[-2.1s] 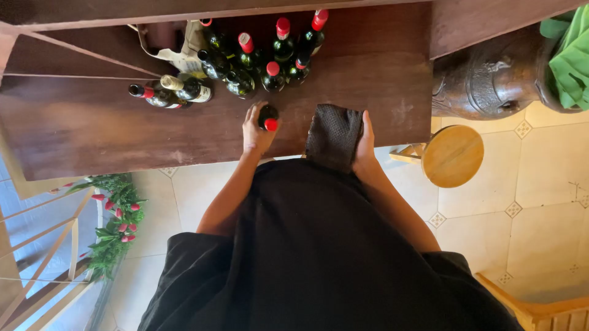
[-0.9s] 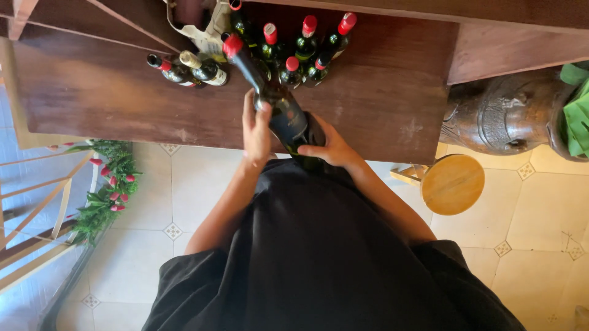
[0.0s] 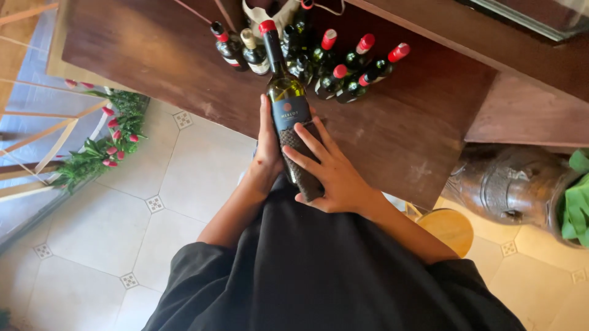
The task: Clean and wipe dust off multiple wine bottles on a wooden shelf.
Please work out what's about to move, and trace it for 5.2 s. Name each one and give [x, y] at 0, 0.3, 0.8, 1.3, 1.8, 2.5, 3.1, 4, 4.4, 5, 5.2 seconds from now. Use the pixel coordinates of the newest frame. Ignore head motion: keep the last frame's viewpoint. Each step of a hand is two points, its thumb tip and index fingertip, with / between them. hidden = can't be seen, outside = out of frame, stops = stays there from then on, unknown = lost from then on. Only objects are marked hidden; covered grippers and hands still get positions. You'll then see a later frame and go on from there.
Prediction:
red-capped wine bottle with blue label: [289, 109] [287, 98] [300, 101] [274, 84] [288, 86] [314, 110] [295, 94] [308, 113] [284, 84] [296, 97] [304, 105]
dark brown cloth: [304, 161] [300, 143] [308, 91] [295, 114] [304, 145] [331, 75] [301, 144] [310, 76] [300, 127] [311, 105] [317, 69]
left hand: [258, 98]/[303, 102] [261, 93]/[303, 94] [285, 96]/[296, 78] [246, 76]/[290, 70] [256, 71]/[302, 79] [288, 93]/[326, 100] [262, 83]/[306, 95] [293, 99]/[309, 85] [252, 74]/[298, 76] [265, 84]/[306, 79] [275, 91]/[312, 89]
right hand: [294, 200]/[284, 150] [290, 174]/[287, 123] [294, 120]/[302, 59] [290, 145]/[284, 96] [302, 194]/[279, 160] [351, 93]/[316, 57] [304, 178]/[279, 149] [311, 101]/[305, 57] [306, 161]/[286, 126] [312, 132]/[298, 89] [321, 93]/[314, 46]

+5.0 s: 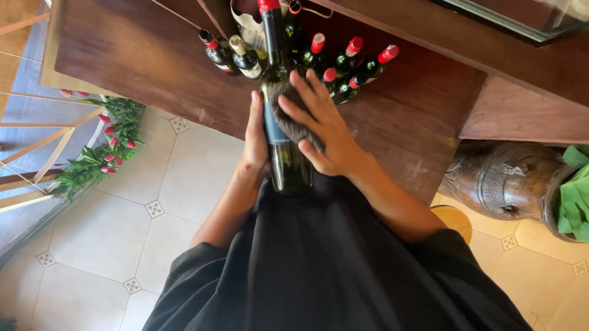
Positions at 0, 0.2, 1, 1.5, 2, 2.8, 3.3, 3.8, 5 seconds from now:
red-capped wine bottle with blue label: [283, 106] [291, 113] [284, 99] [298, 118] [283, 103] [255, 102] [276, 98] [296, 110] [270, 85]
dark brown cloth: [295, 115] [299, 80] [292, 155] [295, 91] [285, 132] [363, 125] [291, 168] [301, 120] [286, 135]
left hand: [251, 93]/[292, 87] [261, 100]/[299, 97] [252, 86]/[295, 92] [279, 103]/[294, 87] [259, 95]/[288, 87] [227, 95]/[268, 88] [240, 94]/[287, 88] [279, 110]/[288, 84] [237, 82]/[274, 73]
right hand: [297, 142]/[283, 99] [304, 104]/[296, 57] [301, 194]/[274, 170] [299, 112]/[285, 73] [295, 157]/[270, 128] [380, 139]/[362, 112] [294, 200]/[275, 172] [295, 149]/[287, 108] [289, 166]/[275, 127]

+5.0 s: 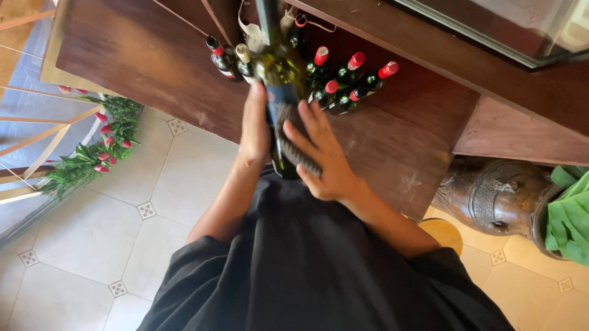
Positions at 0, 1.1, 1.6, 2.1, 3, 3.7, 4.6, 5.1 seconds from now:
red-capped wine bottle with blue label: [281, 88] [269, 90] [297, 123] [294, 125] [309, 118] [300, 98] [342, 157] [337, 174]
dark brown cloth: [294, 138] [293, 178] [318, 115] [315, 110] [334, 72] [294, 146] [384, 153] [372, 176]
left hand: [249, 84]/[285, 77] [235, 79]/[288, 78] [275, 108]/[305, 106] [272, 114]/[296, 99] [297, 107]/[307, 77] [282, 80]/[304, 64] [349, 178]/[357, 119] [342, 189]/[339, 136]
right hand: [295, 169]/[284, 130] [311, 214]/[277, 183] [314, 142]/[304, 102] [314, 138]/[307, 88] [324, 107]/[337, 43] [284, 164]/[310, 128] [373, 161]/[377, 137] [362, 186]/[364, 163]

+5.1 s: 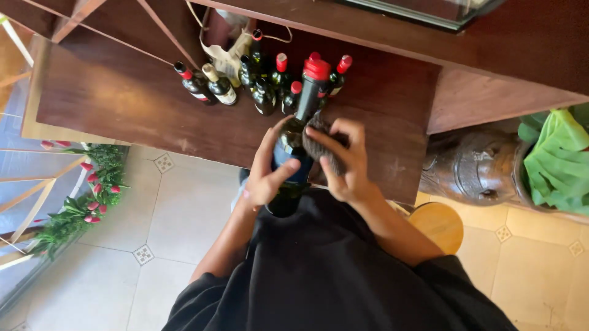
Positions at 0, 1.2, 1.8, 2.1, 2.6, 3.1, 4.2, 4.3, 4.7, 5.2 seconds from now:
red-capped wine bottle with blue label: [294, 152] [242, 112] [253, 109] [262, 124] [226, 93] [240, 106] [228, 97] [241, 106] [221, 105] [220, 104]
dark brown cloth: [324, 145] [252, 167] [257, 144] [261, 105] [245, 150] [234, 131] [227, 136] [228, 125] [269, 117] [293, 127]
left hand: [300, 163]/[289, 118] [219, 96]/[257, 105] [242, 104]/[256, 95] [248, 112]/[263, 101] [200, 85]/[241, 86] [226, 106]/[243, 96] [215, 99]/[229, 84] [226, 106]/[238, 92] [231, 113]/[218, 87] [199, 103]/[229, 96]
right hand: [319, 158]/[312, 134] [254, 196]/[237, 170] [253, 160]/[240, 131] [257, 127]/[255, 83] [255, 175]/[232, 143] [236, 153]/[218, 114] [233, 156]/[217, 120] [233, 143]/[220, 98] [268, 124]/[255, 112] [310, 144]/[293, 128]

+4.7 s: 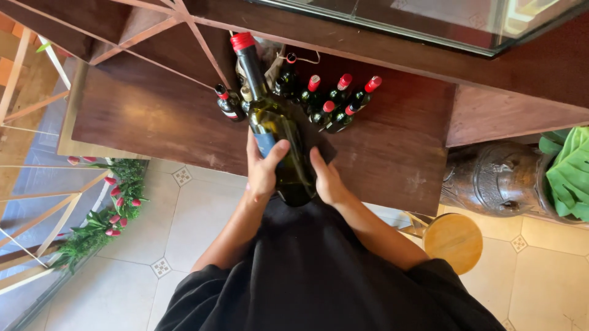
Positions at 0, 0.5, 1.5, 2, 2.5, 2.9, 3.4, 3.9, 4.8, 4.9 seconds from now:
red-capped wine bottle with blue label: [277, 133] [275, 132] [287, 138] [283, 150] [261, 135] [268, 129] [283, 147] [238, 131] [295, 143] [291, 141]
dark brown cloth: [316, 143] [341, 153] [287, 137] [283, 104] [270, 170] [281, 179] [274, 125] [263, 184] [300, 125] [294, 126]
left hand: [288, 142]/[273, 116] [256, 131]/[281, 123] [273, 142]/[284, 124] [278, 153]/[279, 129] [242, 141]/[268, 128] [243, 135]/[272, 121] [263, 144]/[278, 126] [215, 132]/[249, 121] [292, 146]/[293, 126] [289, 144]/[289, 120]
right hand: [315, 149]/[300, 137] [360, 171]/[341, 154] [293, 165]/[284, 129] [288, 117]/[279, 76] [280, 201]/[262, 167] [287, 215]/[271, 172] [282, 143]/[271, 102] [278, 219]/[254, 194] [320, 133]/[297, 93] [318, 135]/[295, 97]

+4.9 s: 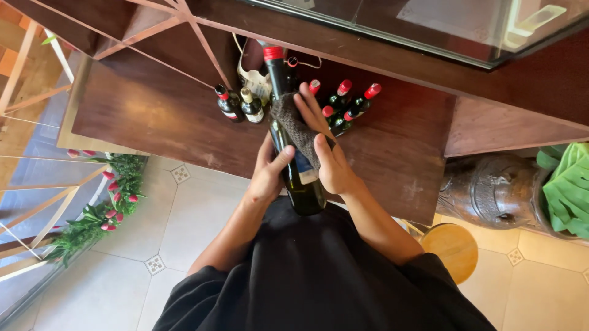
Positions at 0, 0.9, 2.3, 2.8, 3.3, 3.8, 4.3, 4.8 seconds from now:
red-capped wine bottle with blue label: [294, 143] [286, 133] [350, 167] [262, 148] [271, 148] [316, 152] [333, 139] [319, 132]
dark brown cloth: [296, 127] [293, 173] [355, 192] [280, 165] [265, 173] [346, 145] [336, 166] [341, 116]
left hand: [291, 145]/[292, 122] [268, 134]/[296, 132] [341, 167]/[348, 147] [251, 156]/[262, 124] [255, 143]/[274, 128] [307, 159]/[305, 125] [327, 142]/[331, 118] [313, 131]/[319, 107]
right hand: [319, 136]/[298, 99] [301, 201]/[282, 170] [345, 211]/[364, 175] [276, 185]/[298, 142] [258, 204]/[262, 171] [348, 171]/[355, 126] [328, 198]/[336, 163] [338, 140]/[358, 97]

